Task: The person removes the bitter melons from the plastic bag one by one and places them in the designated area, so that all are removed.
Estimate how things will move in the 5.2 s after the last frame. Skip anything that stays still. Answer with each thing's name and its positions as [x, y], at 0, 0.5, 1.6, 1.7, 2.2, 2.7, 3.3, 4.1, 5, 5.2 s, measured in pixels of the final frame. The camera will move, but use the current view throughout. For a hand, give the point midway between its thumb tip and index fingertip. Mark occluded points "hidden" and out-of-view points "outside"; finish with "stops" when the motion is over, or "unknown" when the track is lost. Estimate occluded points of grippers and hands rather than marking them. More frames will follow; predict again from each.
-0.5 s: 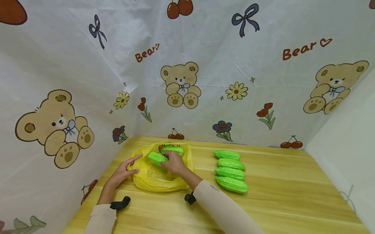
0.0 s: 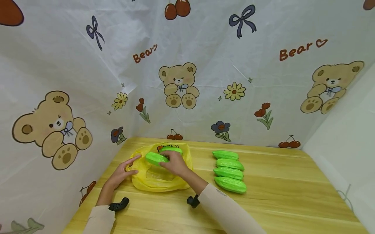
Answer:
green bitter melon: [157, 159] [158, 160] [173, 167] [175, 168] [184, 170] [192, 173] [208, 178] [220, 192] [228, 200] [229, 201]
right hand: [161, 159] [161, 160] [178, 168] [180, 169] [190, 170] [199, 174] [214, 179] [226, 193] [236, 201] [238, 203]

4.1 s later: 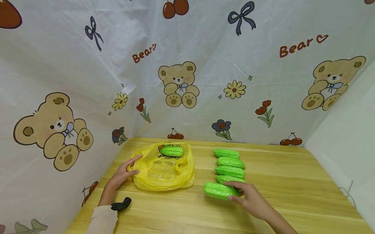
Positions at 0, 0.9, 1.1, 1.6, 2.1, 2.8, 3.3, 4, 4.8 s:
green bitter melon: [221, 191] [230, 199] [230, 200] [232, 200] [233, 199] [235, 196] [231, 193] stops
right hand: [227, 191] [237, 200] [239, 202] [243, 204] [245, 201] [247, 199] [247, 193] [218, 176] [187, 157]

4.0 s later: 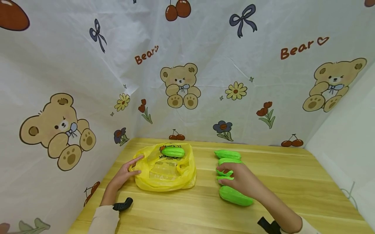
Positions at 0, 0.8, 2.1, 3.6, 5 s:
right hand: [220, 177] [189, 157] [178, 150] [178, 155] [178, 155]

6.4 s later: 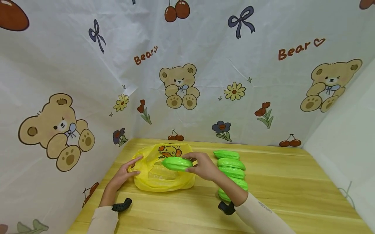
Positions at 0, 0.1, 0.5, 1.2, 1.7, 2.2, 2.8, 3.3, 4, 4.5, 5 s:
green bitter melon: [178, 164] [179, 165] [185, 169] [197, 174] [207, 178] [216, 185] [223, 197] [226, 206] [233, 213] [235, 210] [236, 209]
right hand: [186, 165] [188, 166] [194, 171] [208, 177] [217, 181] [227, 188] [233, 201] [237, 209] [244, 217] [246, 215] [247, 213]

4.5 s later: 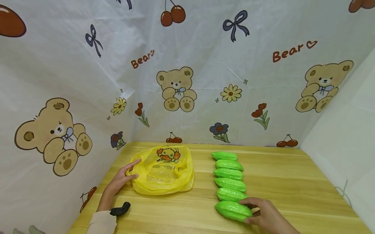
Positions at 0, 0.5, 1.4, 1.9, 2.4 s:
left hand: [141, 168] [141, 168] [140, 167] [138, 164] [132, 158]

